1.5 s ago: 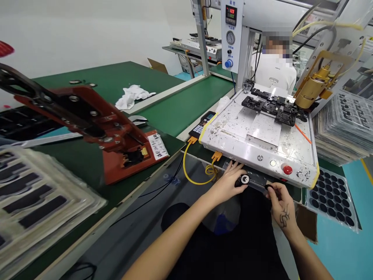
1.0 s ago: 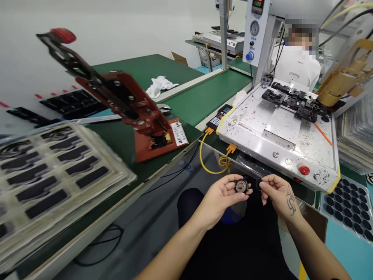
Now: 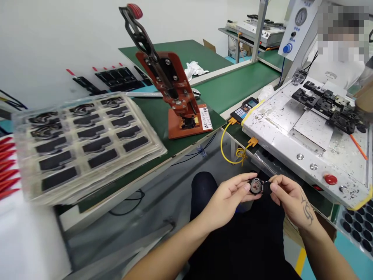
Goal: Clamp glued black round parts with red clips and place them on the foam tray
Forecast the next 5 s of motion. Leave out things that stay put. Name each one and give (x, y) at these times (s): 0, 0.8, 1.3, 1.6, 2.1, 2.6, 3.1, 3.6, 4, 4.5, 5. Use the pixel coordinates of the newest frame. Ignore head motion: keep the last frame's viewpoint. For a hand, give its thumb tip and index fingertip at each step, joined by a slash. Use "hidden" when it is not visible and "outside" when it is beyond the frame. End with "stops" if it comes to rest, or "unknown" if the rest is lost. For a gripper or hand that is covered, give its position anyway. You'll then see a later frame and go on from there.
black round housing: (256, 186) (258, 190) (258, 188) (255, 188) (250, 183) (236, 185) (154, 191) outside hidden hidden hidden
black round glass cover: (268, 187) (259, 188) (258, 185) (255, 187) (250, 181) (236, 184) (152, 188) outside hidden hidden hidden
left hand: (253, 185)/(259, 175) (257, 188)/(263, 177) (260, 193)/(263, 181) (253, 194)/(259, 175) (249, 188)/(249, 183) (236, 190)/(237, 189) (141, 205)/(150, 195) unknown
right hand: (270, 184)/(272, 193) (264, 187)/(265, 193) (263, 187)/(266, 195) (258, 190)/(255, 184) (253, 184)/(252, 182) (239, 186)/(239, 187) (168, 190)/(164, 184) outside unknown

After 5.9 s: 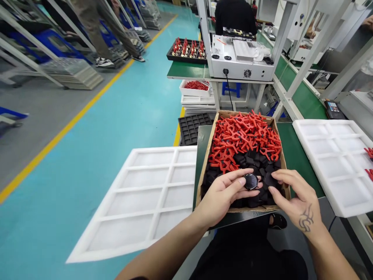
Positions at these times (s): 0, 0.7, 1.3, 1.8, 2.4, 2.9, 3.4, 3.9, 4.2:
black square pad: (274, 179) (251, 184) (251, 184) (249, 185) (248, 184) (247, 183) (247, 183) (249, 186) (249, 187)
red spring clip: hidden hidden hidden hidden (275, 142) (274, 158) (269, 187) (266, 187) (264, 190)
left hand: (249, 178)/(254, 171) (248, 180)/(254, 171) (249, 180)/(256, 172) (253, 186)/(254, 176) (251, 184)/(253, 174) (250, 183)/(251, 173) (248, 184)/(251, 173) (251, 187)/(254, 175) (252, 189)/(255, 176)
right hand: (272, 186)/(270, 178) (258, 190)/(251, 184) (257, 190)/(252, 184) (270, 172)/(267, 168) (276, 136)/(279, 147) (281, 150)/(278, 160) (274, 191)/(276, 178) (271, 190)/(282, 185) (268, 192)/(280, 188)

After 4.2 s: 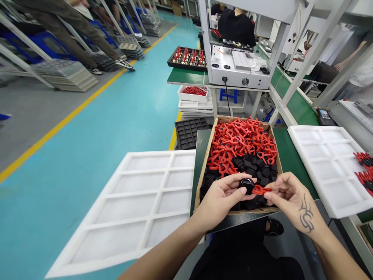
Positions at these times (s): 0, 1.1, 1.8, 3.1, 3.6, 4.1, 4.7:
black round housing: (247, 186) (249, 188) (277, 184) (302, 204) (299, 208) stops
black round glass cover: (246, 184) (249, 186) (277, 181) (301, 200) (300, 204) stops
black square pad: (248, 187) (250, 191) (278, 187) (303, 205) (300, 211) stops
red spring clip: (262, 191) (260, 194) (285, 194) (314, 211) (306, 214) (305, 215) (308, 217)
red spring clip: hidden hidden (263, 142) (288, 196) (289, 206) (289, 209) (289, 209)
left hand: (251, 189)/(253, 178) (254, 193)/(256, 182) (262, 144)/(266, 146) (292, 208)/(286, 200) (291, 214)/(287, 207) (293, 217)/(289, 209) (293, 219)/(288, 209)
right hand: (266, 193)/(277, 189) (263, 199)/(269, 188) (285, 197)/(282, 198) (322, 211)/(309, 212) (314, 214)/(304, 214) (311, 216)/(304, 215) (314, 218)/(304, 214)

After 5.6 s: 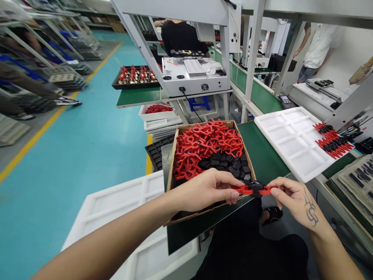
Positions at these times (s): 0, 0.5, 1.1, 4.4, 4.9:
left hand: (241, 197)/(246, 191) (242, 198)/(247, 191) (239, 194)/(247, 186) (358, 195)/(357, 193) unknown
right hand: (269, 188)/(267, 190) (269, 189)/(267, 190) (271, 201)/(266, 192) (344, 229)/(337, 227) unknown

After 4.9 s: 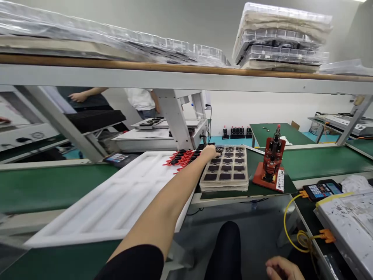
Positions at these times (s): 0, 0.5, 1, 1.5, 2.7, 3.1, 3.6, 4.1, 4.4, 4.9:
black round housing: hidden (257, 167) outside hidden outside outside outside stops

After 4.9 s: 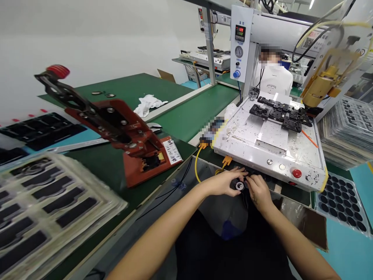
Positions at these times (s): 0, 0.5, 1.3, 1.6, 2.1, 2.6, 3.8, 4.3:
black round housing: (240, 186) (243, 180) (234, 195) (225, 202) (223, 208) (224, 210) (226, 210) (225, 207)
black round glass cover: (247, 179) (258, 189) (251, 190) (247, 196) (245, 200) (232, 205) stops
left hand: (238, 194)/(243, 187) (243, 187)/(246, 180) (242, 204)/(236, 187) (225, 198)/(230, 190) (224, 205)/(232, 192) (226, 206)/(233, 193) (235, 210)/(237, 196) (231, 211)/(231, 189)
right hand: (248, 183)/(241, 179) (258, 199)/(253, 197) (251, 189)/(254, 189) (248, 193)/(250, 195) (245, 196)/(250, 203) (236, 204)/(241, 208) (237, 204)/(241, 210) (233, 206)/(230, 203)

